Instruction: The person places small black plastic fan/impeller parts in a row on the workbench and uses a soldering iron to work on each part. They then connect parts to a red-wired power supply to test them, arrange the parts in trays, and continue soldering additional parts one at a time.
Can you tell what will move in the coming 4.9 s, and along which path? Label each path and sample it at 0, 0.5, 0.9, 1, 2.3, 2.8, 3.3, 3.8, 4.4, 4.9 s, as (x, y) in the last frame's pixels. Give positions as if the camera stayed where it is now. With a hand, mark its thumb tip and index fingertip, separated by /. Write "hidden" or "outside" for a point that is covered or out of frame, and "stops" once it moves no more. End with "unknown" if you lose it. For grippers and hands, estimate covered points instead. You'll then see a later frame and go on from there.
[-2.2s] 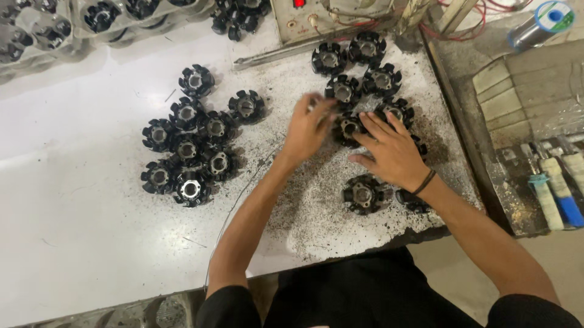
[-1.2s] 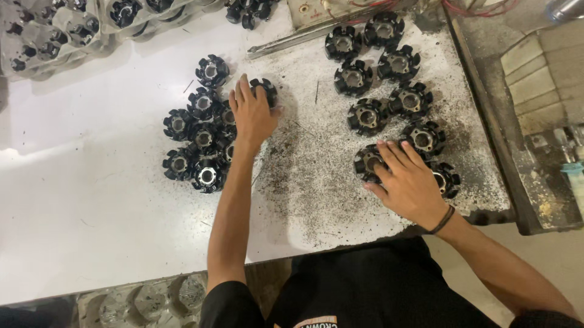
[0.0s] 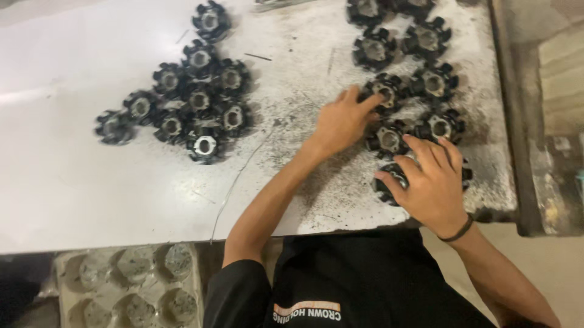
black impeller part: (234, 118) (247, 108) (299, 84) (301, 74) (321, 15) stops
black impeller part: (232, 79) (232, 79) (234, 75) (236, 76) (330, 55) stops
black impeller part: (210, 20) (210, 20) (210, 20) (210, 20) (231, 22) (336, 122) (332, 96) stops
black impeller part: (201, 59) (201, 59) (201, 59) (201, 59) (201, 59) (203, 56) (317, 149) (337, 147) (338, 142) (341, 142)
black impeller part: (200, 100) (200, 100) (200, 100) (200, 100) (200, 100) (200, 100) (200, 100) (210, 98) (352, 193) (351, 190)
left hand: (376, 119)/(382, 97) (275, 108)/(261, 107) (255, 92)/(243, 75) (260, 93)/(248, 82) (258, 33)/(240, 22) (258, 78)/(239, 57) (330, 170)/(318, 151) (235, 111)/(220, 106) (337, 178)/(336, 151) (333, 152)/(335, 132)
right hand: (379, 177)/(398, 163) (327, 139)/(332, 120) (313, 111)/(316, 86) (321, 98)/(322, 80) (328, 84)/(339, 65) (337, 138)/(341, 113) (340, 121)/(341, 96) (339, 171)/(346, 146) (355, 216)/(357, 189) (380, 191)/(383, 173)

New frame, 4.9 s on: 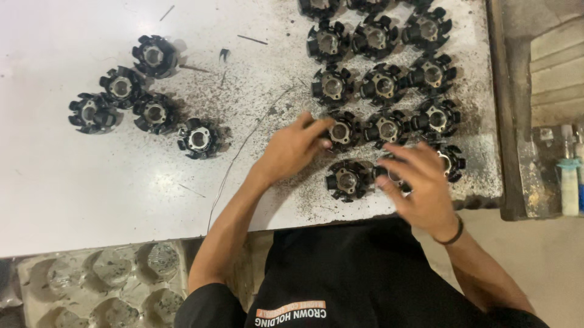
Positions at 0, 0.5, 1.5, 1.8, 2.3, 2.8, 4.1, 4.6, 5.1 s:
black impeller part: (153, 56) (153, 56) (153, 56) (150, 54) (251, 70) (272, 36) (275, 4) stops
black impeller part: (199, 138) (199, 138) (199, 138) (199, 138) (198, 134) (226, 118) (281, 48) stops
black impeller part: (155, 113) (155, 113) (155, 113) (155, 113) (155, 113) (155, 113) (155, 113) (153, 107) (290, 108)
left hand: (329, 142)/(331, 122) (329, 110)/(330, 92) (227, 51)/(230, 41) (151, 26)/outside (218, 92)/(215, 82) (244, 138)/(237, 126) (285, 23)/outside (190, 113)/(167, 107) (297, 100)/(288, 88)
right hand: (378, 181)/(381, 163) (353, 209)/(359, 183) (323, 90)/(327, 84) (295, 97)/(294, 87) (270, 90)/(255, 66) (276, 65)/(278, 39) (285, 79)/(294, 59) (292, 76)/(294, 56) (306, 106)/(301, 84)

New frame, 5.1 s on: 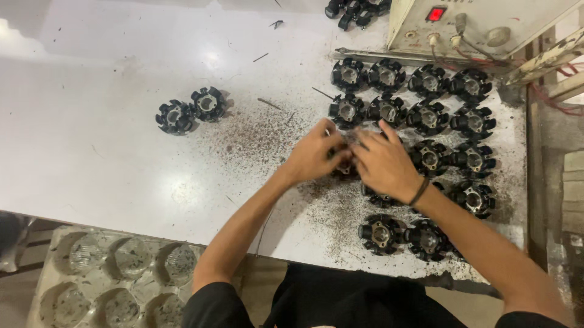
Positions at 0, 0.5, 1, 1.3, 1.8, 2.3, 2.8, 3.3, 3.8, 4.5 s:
black impeller part: (342, 159) (338, 149) stops
black impeller part: (207, 104) (207, 104) (253, 131) (315, 178) (335, 190) stops
black impeller part: (173, 117) (173, 117) (173, 117) (173, 117) (179, 119) (337, 243) (337, 233) stops
thin solder wire: (286, 183) (286, 183) (286, 183) (286, 183) (286, 183) (286, 183) (286, 183) (267, 220) (264, 200) (451, 298)
left hand: (347, 154)/(340, 141) (298, 112)/(287, 92) (260, 150)/(251, 129) (311, 202)/(310, 183) (207, 122)/(185, 117) (320, 245)/(332, 229) (335, 175)/(335, 161) (306, 150)/(304, 144) (275, 128)/(269, 119) (408, 283)/(430, 279)
right hand: (353, 160)/(352, 141) (334, 171)/(344, 154) (335, 171)/(347, 153) (345, 169)/(347, 149) (339, 212)/(340, 191) (343, 243)/(342, 220) (341, 241)/(350, 218) (401, 245)/(410, 234) (538, 301)/(542, 295) outside

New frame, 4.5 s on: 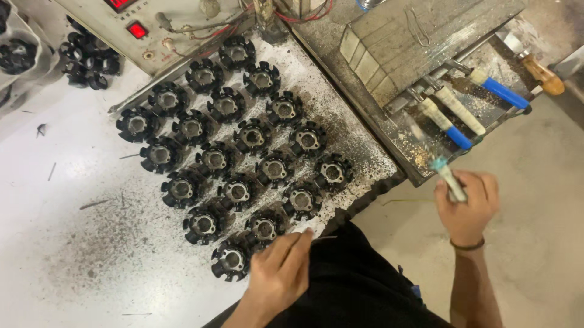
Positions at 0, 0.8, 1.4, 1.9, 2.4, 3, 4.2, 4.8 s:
soldering iron with white handle and teal collar: (443, 169) (306, 192) (298, 235) (295, 253) (286, 263) (282, 261) (287, 218) (260, 225)
thin solder wire: (324, 238) (208, 312) outside outside (187, 292) (194, 287) hidden (127, 325)
left hand: (302, 247)/(309, 232) (312, 211)/(316, 205) (213, 276)/(213, 267) (229, 281)/(224, 267) (232, 286)/(229, 267) (234, 286)/(231, 268) (204, 296)/(201, 276) (208, 245)/(204, 236)
right hand: (440, 177)/(451, 175) (338, 223)/(339, 216) (318, 228)/(302, 218) (309, 251)/(300, 238) (300, 261)/(294, 246) (297, 262)/(291, 246) (303, 223)/(291, 210) (273, 224)/(269, 212)

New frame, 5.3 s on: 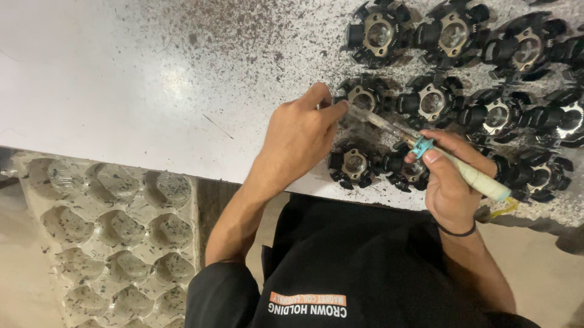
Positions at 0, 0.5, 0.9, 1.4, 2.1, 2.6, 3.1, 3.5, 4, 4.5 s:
soldering iron with white handle and teal collar: (426, 149) (425, 152) (429, 150) (472, 123) (435, 91) (436, 86) (443, 86) (434, 89) (523, 30) outside
thin solder wire: (321, 108) (261, 167) (261, 166) hidden hidden hidden hidden (270, 174) (283, 177) (276, 149)
left hand: (333, 121)/(344, 109) (333, 119)/(344, 104) (332, 118)/(345, 104) (328, 112)/(344, 101) (347, 37)/(357, 32) (352, 31)/(361, 30) (353, 42)/(354, 40) (348, 38)/(355, 34) outside outside
right hand: (432, 154)/(424, 139) (432, 155)/(427, 140) (434, 156)/(427, 139) (474, 128)/(471, 112) (437, 95)/(440, 76) (441, 89)/(441, 71) (444, 91)/(445, 73) (436, 94)/(440, 75) (527, 28)/(532, 10) (463, 2)/outside

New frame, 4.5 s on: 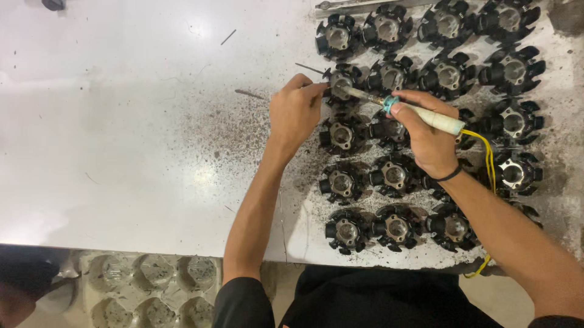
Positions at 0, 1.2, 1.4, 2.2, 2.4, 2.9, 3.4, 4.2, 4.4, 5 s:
soldering iron with white handle and teal collar: (395, 106) (394, 114) (396, 114) (397, 111) (419, 61) (387, 54) stops
thin solder wire: (284, 228) (287, 207) (287, 206) (289, 202) (282, 200) (283, 188) (287, 190) (292, 187) (294, 187) (291, 183)
left hand: (318, 92)/(326, 85) (325, 92)/(330, 90) (327, 92)/(331, 91) (326, 85)/(326, 85) (322, 49)/(331, 52) (311, 50)/(319, 41) (313, 52)/(323, 44) (319, 49)/(325, 46) (319, 50)/(325, 48) (321, 46)/(322, 45)
right hand: (398, 108)/(395, 95) (398, 116)/(394, 103) (401, 114)/(398, 100) (402, 110)/(400, 95) (415, 65)/(414, 51) (390, 56)/(386, 44) stops

